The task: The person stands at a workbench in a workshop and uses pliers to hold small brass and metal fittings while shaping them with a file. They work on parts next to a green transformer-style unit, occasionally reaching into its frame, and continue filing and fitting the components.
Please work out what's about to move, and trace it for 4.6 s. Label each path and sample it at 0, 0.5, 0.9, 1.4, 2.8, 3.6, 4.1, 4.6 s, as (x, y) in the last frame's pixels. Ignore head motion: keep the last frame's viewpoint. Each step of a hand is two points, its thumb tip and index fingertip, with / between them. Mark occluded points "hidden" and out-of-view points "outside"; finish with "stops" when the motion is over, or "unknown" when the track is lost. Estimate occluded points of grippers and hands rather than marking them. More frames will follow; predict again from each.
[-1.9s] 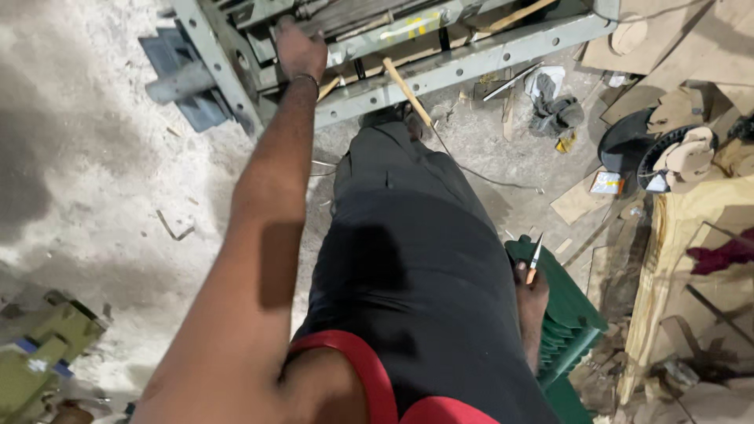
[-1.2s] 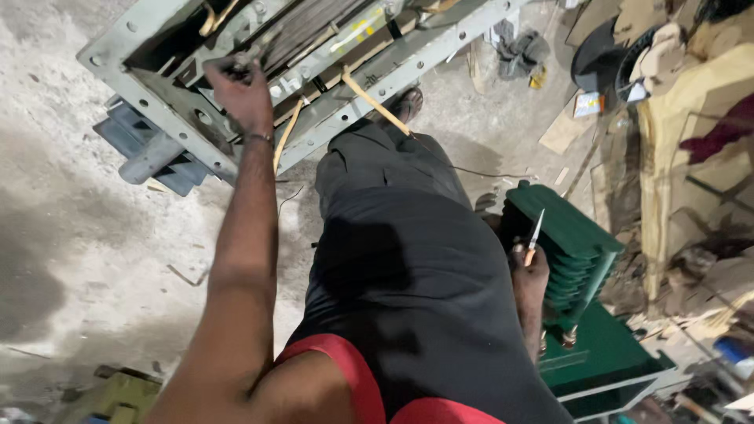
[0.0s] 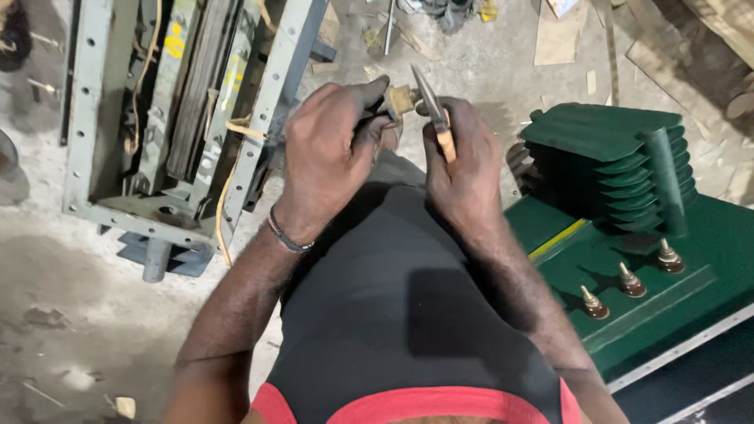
orange-handled snips: (437, 115) (439, 116) (438, 114) (452, 121) (557, 178) (535, 256) (549, 225) (538, 239)
brass fitting with metal stem: (397, 101) (405, 89) (401, 94) (409, 103) (477, 137) (464, 168) (459, 136) (501, 181)
small metal screw with washers: (416, 97) (420, 82) (415, 90) hidden hidden (494, 206) (494, 176) hidden
left hand: (371, 122)/(376, 91) (378, 100)/(383, 79) (395, 105)/(382, 79) (375, 112)/(374, 104) (462, 141)/(484, 116) (458, 162)/(466, 145) (456, 123)/(456, 122) (491, 170)/(493, 144)
right hand: (432, 134)/(440, 118) (432, 139)/(438, 75) (432, 132)/(434, 98) (447, 137)/(449, 104) (527, 179)/(546, 168) (512, 244)/(532, 249) (521, 219)/(552, 223) (524, 220)/(547, 226)

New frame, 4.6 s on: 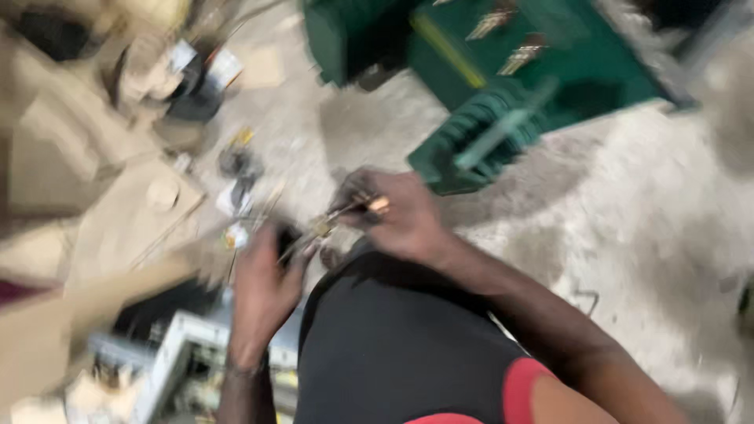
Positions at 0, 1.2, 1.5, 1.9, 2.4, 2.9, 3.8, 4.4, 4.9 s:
orange-handled snips: (356, 206) (338, 154) (291, 155) (213, 244) (220, 384) outside (240, 419) outside outside
brass fitting with metal stem: (317, 230) (258, 241) (175, 375) outside (274, 419) outside outside outside (308, 418)
small metal screw with washers: hidden (311, 195) (289, 195) (249, 270) (259, 391) outside (284, 417) (284, 423) (294, 423)
left hand: (305, 247)/(288, 242) (280, 241)/(267, 238) (202, 356)/(198, 359) (268, 400)/(265, 411) (258, 401)/(259, 405) (272, 416)/(290, 423) (291, 408)/(288, 414) outside (316, 414)/(315, 413)
right hand: (339, 222)/(342, 204) (316, 192)/(316, 172) (294, 193)/(286, 175) (250, 265)/(231, 260) (259, 402)/(242, 408) outside outside outside (291, 418)/outside

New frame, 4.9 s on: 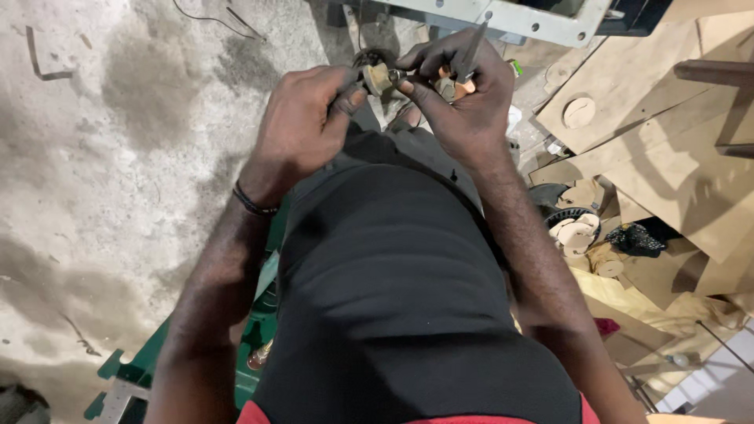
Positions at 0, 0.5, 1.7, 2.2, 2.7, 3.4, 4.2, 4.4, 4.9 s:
orange-handled snips: (463, 64) (482, 88) (453, 88) (460, 93) (446, 106) (434, 92) (445, 91) stops
brass fitting with metal stem: (376, 78) (400, 89) (385, 117) (388, 106) (386, 111) (386, 109) (403, 111) stops
small metal screw with washers: (395, 75) (426, 83) (402, 113) (406, 107) (404, 106) (406, 104) (419, 106) hidden hidden
left hand: (365, 93)/(367, 82) (371, 104)/(365, 120) (360, 112)/(357, 113) (367, 120)/(361, 111) (376, 121)/(367, 119) (357, 119)/(342, 115) (388, 120)/(365, 106) (387, 115)/(371, 103) (379, 125)/(364, 86)
right hand: (401, 77)/(425, 70) (434, 78)/(455, 80) (407, 106)/(412, 92) (412, 115)/(418, 95) (421, 109)/(415, 91) (413, 96)/(427, 105) (427, 97)/(428, 99) (425, 97)/(426, 99) (424, 94)/(432, 95)

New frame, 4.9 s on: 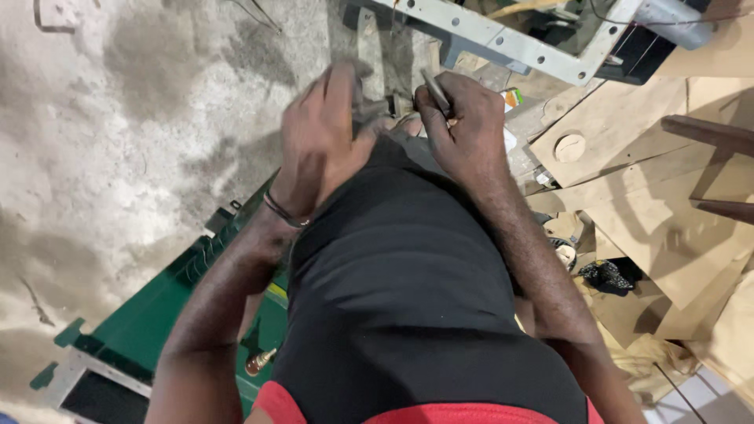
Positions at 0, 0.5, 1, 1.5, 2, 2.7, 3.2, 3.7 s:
orange-handled snips: (438, 95) (417, 96) (402, 110) (442, 204) (424, 133) (410, 116) (407, 122) (435, 136)
brass fitting with metal stem: (398, 105) (381, 101) (360, 110) (336, 75) (325, 69) (359, 85) (359, 105) (354, 109)
small metal screw with washers: hidden hidden hidden (350, 67) (339, 60) (359, 85) (372, 102) hidden
left hand: (374, 120)/(365, 78) (365, 109)/(364, 89) (344, 102)/(359, 83) (347, 85)/(361, 37) (342, 71)/(358, 25) (361, 88)/(369, 68) (381, 83)/(380, 110) (378, 110)/(377, 109)
right hand: (422, 96)/(430, 99) (404, 94)/(415, 100) (379, 98)/(388, 106) (411, 180)/(426, 166) (404, 119)/(405, 97) (394, 122)/(413, 129) (390, 113)/(403, 115) (419, 149)/(429, 145)

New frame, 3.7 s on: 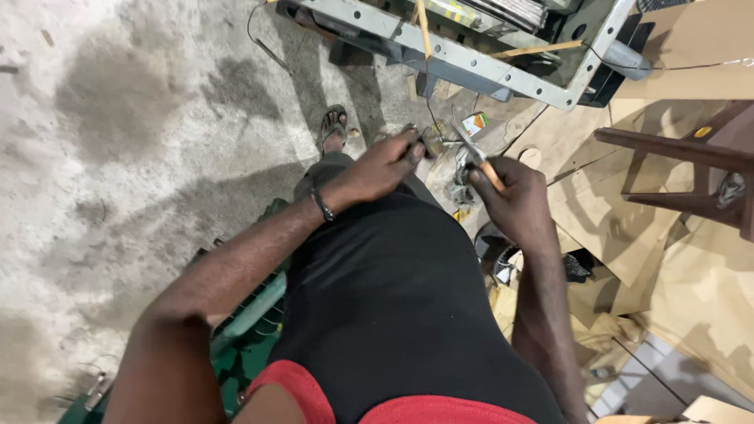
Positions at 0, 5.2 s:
orange-handled snips: (479, 158) (458, 138)
brass fitting with metal stem: (429, 139) (401, 118)
left hand: (456, 139)/(446, 138) (441, 107)/(432, 89)
right hand: (467, 169)/(472, 166) (440, 132)/(455, 106)

